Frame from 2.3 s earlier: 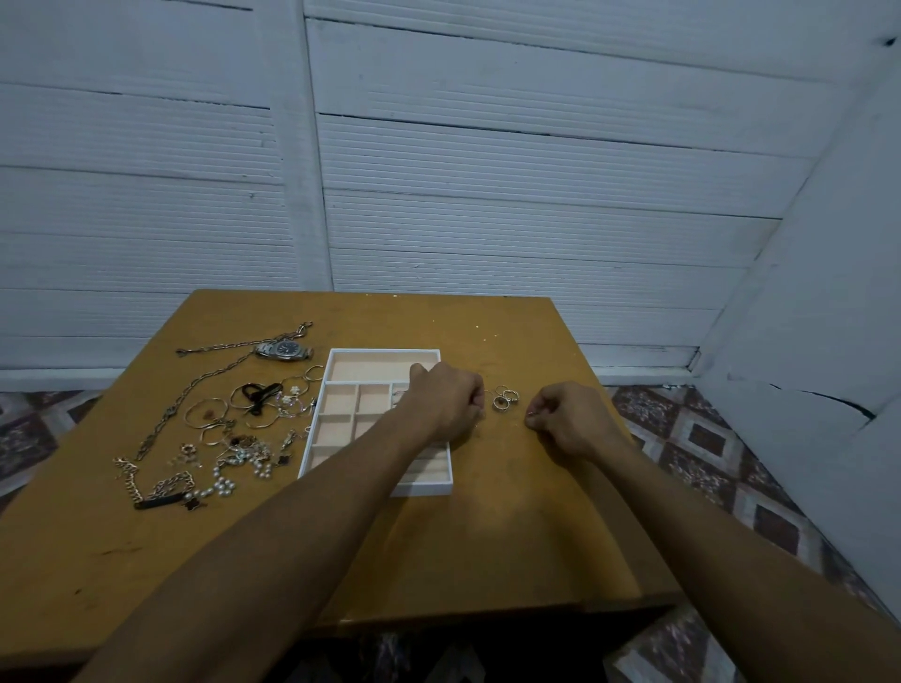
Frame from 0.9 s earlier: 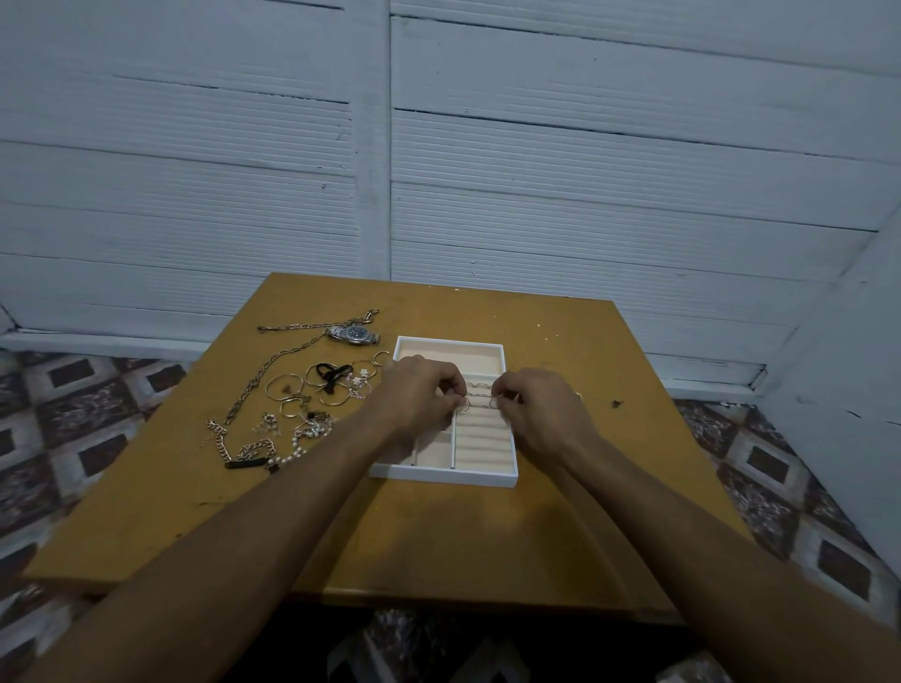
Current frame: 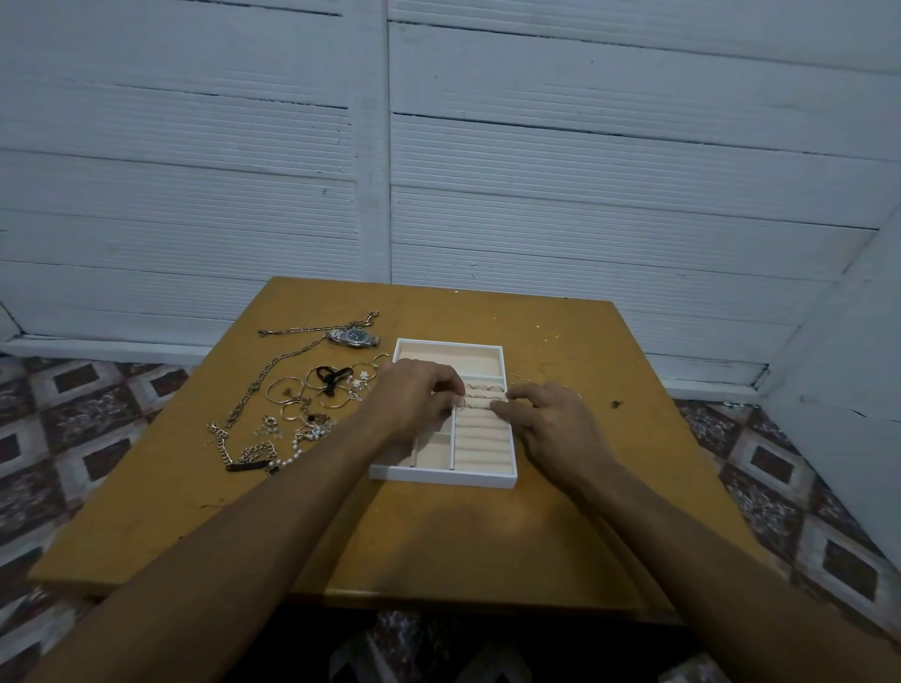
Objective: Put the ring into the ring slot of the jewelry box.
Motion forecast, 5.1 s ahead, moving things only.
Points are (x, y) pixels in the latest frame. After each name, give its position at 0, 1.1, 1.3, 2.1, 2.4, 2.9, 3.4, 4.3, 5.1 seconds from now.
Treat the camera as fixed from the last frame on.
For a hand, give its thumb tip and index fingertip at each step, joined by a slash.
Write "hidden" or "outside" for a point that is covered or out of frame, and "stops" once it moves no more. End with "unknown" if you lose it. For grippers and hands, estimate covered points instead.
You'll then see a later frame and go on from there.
thin gold ring: hidden hidden hidden hidden hidden (530, 409) (478, 410) stops
left hand: (463, 394)/(464, 392) (462, 404)/(474, 396) (450, 413)/(470, 401) (443, 406)/(459, 391) (448, 403)/(457, 388) (444, 405)/(455, 392) (443, 406)/(447, 390) (457, 401)/(462, 386) (533, 380)/(530, 366)
right hand: (513, 426)/(495, 407) (528, 409)/(525, 402) (526, 417)/(525, 409) (529, 421)/(532, 419) (532, 424)/(532, 420) (531, 410)/(526, 413) (483, 403)/(480, 406) (510, 391)/(498, 380) (594, 392)/(585, 378)

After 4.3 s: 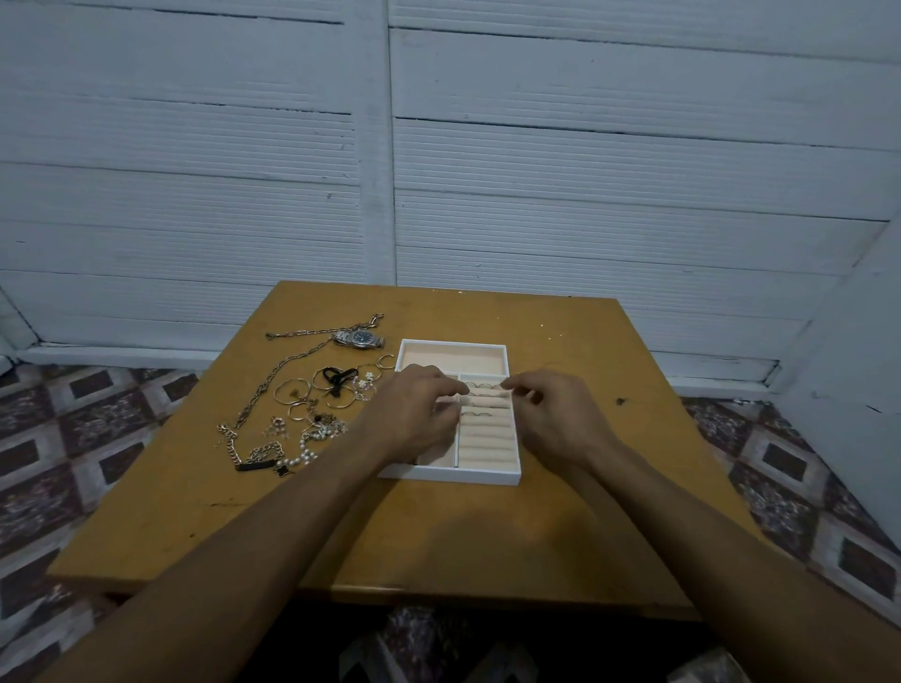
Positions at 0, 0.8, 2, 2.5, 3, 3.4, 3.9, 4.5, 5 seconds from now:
thin gold ring: hidden hidden (477, 378) (504, 409) (503, 413) hidden hidden hidden (502, 415)
chunky dark silver ring: hidden (569, 401) (569, 401) (569, 401) (569, 401) (569, 401) (568, 400) (537, 356) (488, 349)
left hand: (460, 399)/(465, 384) (537, 378)/(534, 364) (482, 368)/(480, 366) (509, 402)/(507, 399) (500, 407)/(505, 407) (496, 400)/(514, 395) (577, 399)/(575, 386) (551, 355)/(545, 359) (487, 344)/(482, 355)
right hand: (514, 389)/(502, 378) (598, 389)/(589, 375) (569, 390)/(559, 382) (571, 397)/(560, 390) (575, 400)/(565, 394) (598, 390)/(583, 388) (595, 392)/(583, 387) (582, 400)/(577, 400) (571, 386)/(567, 389)

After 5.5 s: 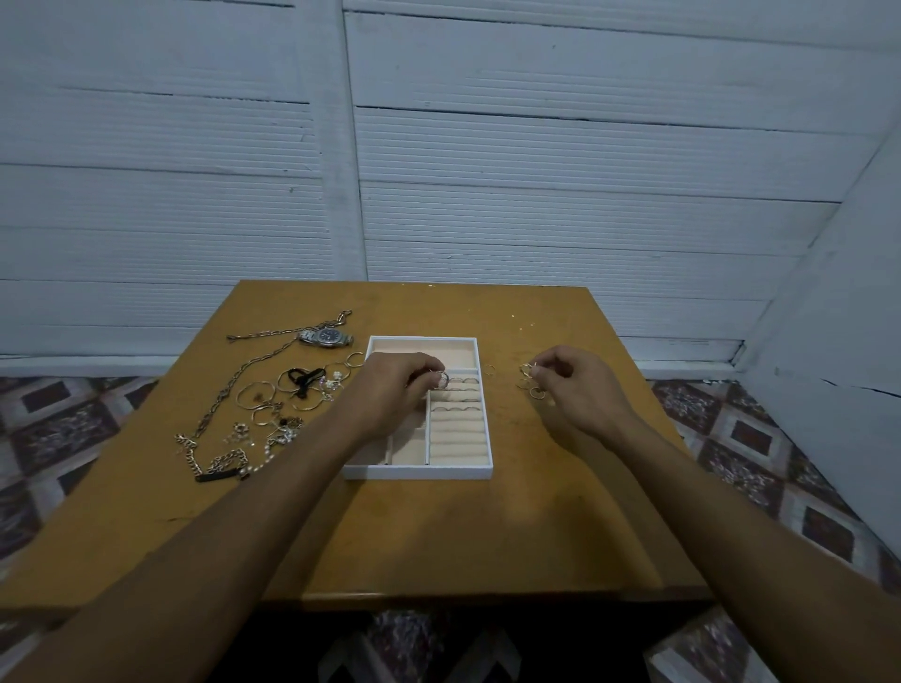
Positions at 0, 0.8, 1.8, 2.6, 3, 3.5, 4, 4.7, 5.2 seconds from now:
chunky dark silver ring: (442, 380) (443, 416) stops
wide shiny ring: (529, 370) (509, 385) (506, 388) (484, 395) (464, 414) (459, 417) (461, 416) (468, 416) (468, 416)
left hand: (439, 370)/(446, 369) (444, 410)/(449, 398) (443, 410)/(445, 404) (446, 406)/(447, 400) (420, 404)/(431, 402) (425, 422)/(434, 417) (427, 419)/(436, 412) (456, 408)/(459, 400) (527, 382)/(525, 367)
right hand: (533, 364)/(528, 366) (515, 376)/(510, 383) (514, 380)/(506, 385) (492, 384)/(482, 386) (470, 399)/(463, 401) (461, 409)/(460, 410) (467, 407)/(463, 410) (532, 381)/(526, 374) (555, 392)/(550, 387)

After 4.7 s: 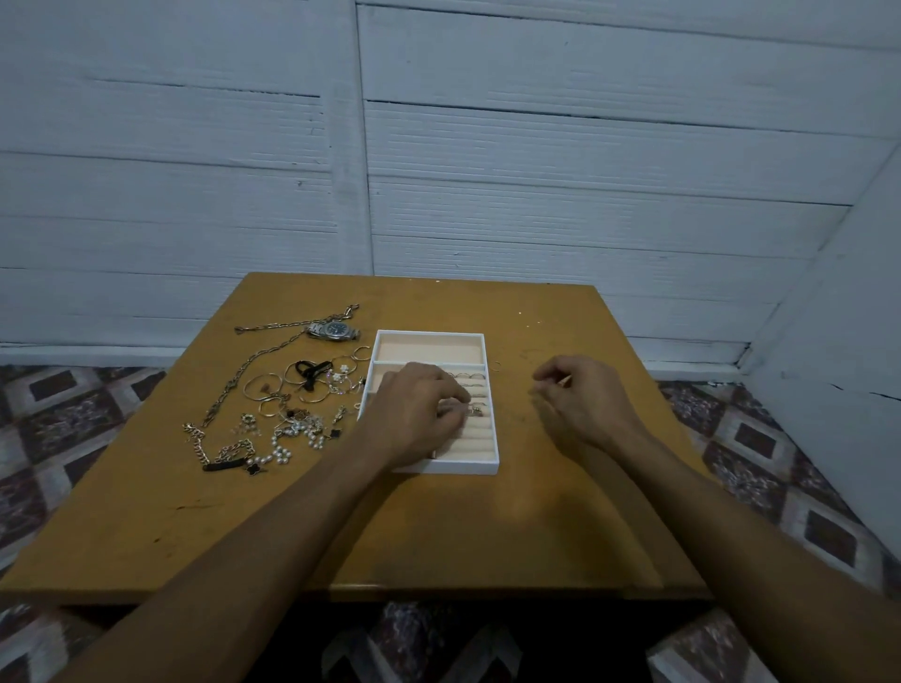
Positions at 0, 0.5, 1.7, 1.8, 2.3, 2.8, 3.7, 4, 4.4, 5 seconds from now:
thin gold ring: hidden hidden (474, 378) (438, 385) (429, 412) (451, 419) stops
thin gold ring: hidden (551, 386) hidden hidden (542, 407) (506, 410) (481, 420) (475, 421) stops
left hand: (464, 403)/(467, 396) (534, 379)/(532, 364) (476, 379)/(464, 371) (442, 386)/(434, 379) (424, 412)/(429, 404) (451, 416)/(454, 411) (441, 422)/(460, 417) (448, 420)/(466, 409) (430, 412)/(435, 398) (439, 407)/(440, 392)
right hand: (539, 378)/(534, 371) (562, 389)/(557, 385) (547, 392)/(546, 390) (547, 393)/(546, 390) (551, 397)/(543, 401) (520, 400)/(511, 403) (494, 410)/(480, 414) (486, 412)/(474, 416) (481, 414)/(469, 412) (487, 418)/(471, 411)

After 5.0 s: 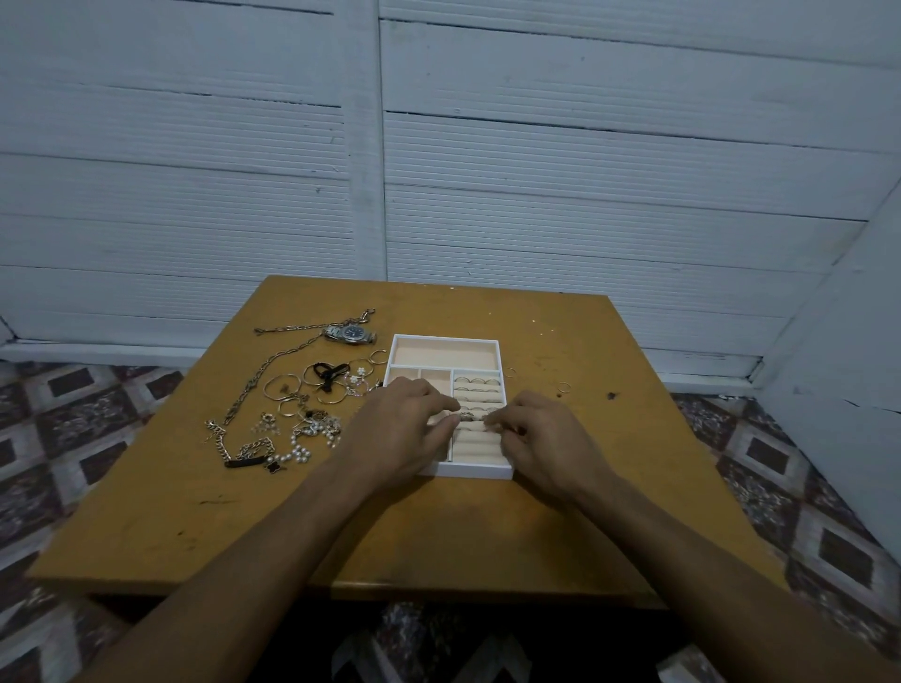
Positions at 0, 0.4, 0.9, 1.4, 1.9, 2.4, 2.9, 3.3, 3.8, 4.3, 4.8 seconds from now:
thin gold ring: hidden hidden hidden hidden hidden hidden (499, 347) (460, 389) (467, 426) (463, 437) (466, 442)
thin gold ring: hidden hidden hidden hidden (569, 382) (566, 389) (562, 396) (562, 399) (506, 405) (499, 421) (495, 434)
left hand: (456, 410)/(457, 396) (505, 380)/(500, 364) (506, 379)/(498, 362) (506, 376)/(501, 351) (515, 366)/(515, 355) (510, 366)/(505, 351) (506, 352)/(495, 350) (457, 384)/(457, 382) (468, 420)/(467, 417) (469, 431)/(469, 421) (475, 441)/(475, 423)
right hand: (502, 423)/(486, 415) (540, 390)/(534, 372) (549, 383)/(556, 370) (560, 384)/(556, 389) (570, 381)/(570, 376) (572, 384)/(568, 385) (562, 389)/(567, 387) (575, 395)/(570, 400) (518, 406)/(507, 405) (517, 419)/(502, 418) (506, 421)/(492, 420)

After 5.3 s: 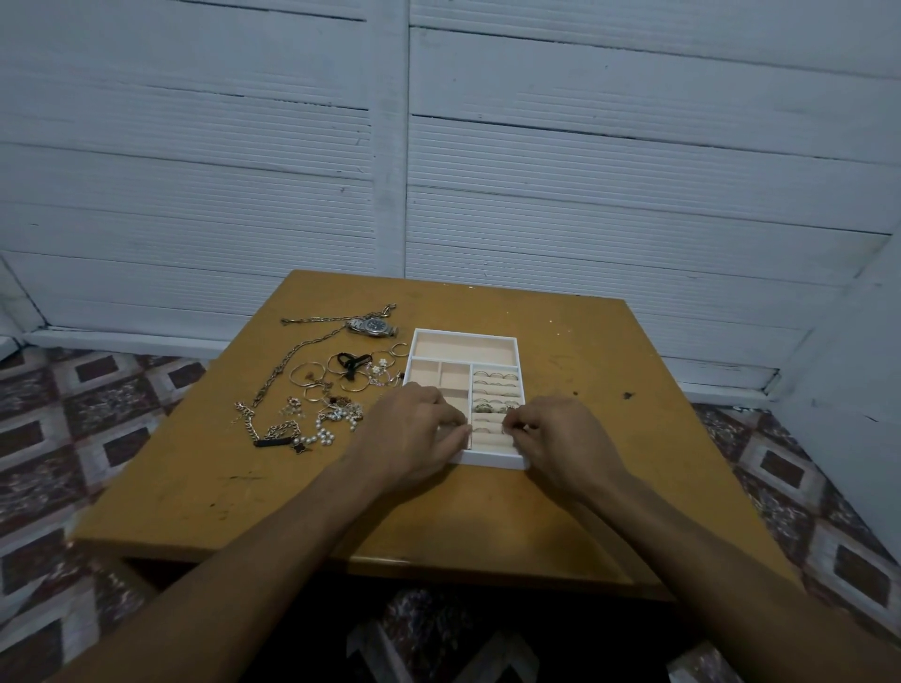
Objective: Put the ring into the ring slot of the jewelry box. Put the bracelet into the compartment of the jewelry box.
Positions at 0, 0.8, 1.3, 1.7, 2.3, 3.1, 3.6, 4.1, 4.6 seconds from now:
thin gold hoop bracelet: (383, 360) (383, 360) (383, 360) hidden hidden hidden (372, 372) (444, 343) (473, 347)
left hand: (471, 423)/(464, 413) (445, 418)/(443, 406) (383, 395)/(384, 385) (307, 376)/(312, 370) (296, 378)/(296, 375) (297, 388)/(307, 375) (287, 386)/(294, 381) (302, 379)/(287, 384) (292, 359)/(302, 359)
right hand: (512, 424)/(503, 419) (516, 431)/(496, 417) (439, 373)/(421, 369) (378, 377)/(370, 373) (357, 373)/(350, 375) (343, 375)/(350, 381) (360, 359)/(351, 355) (446, 323)/(438, 323) (475, 330)/(469, 331)

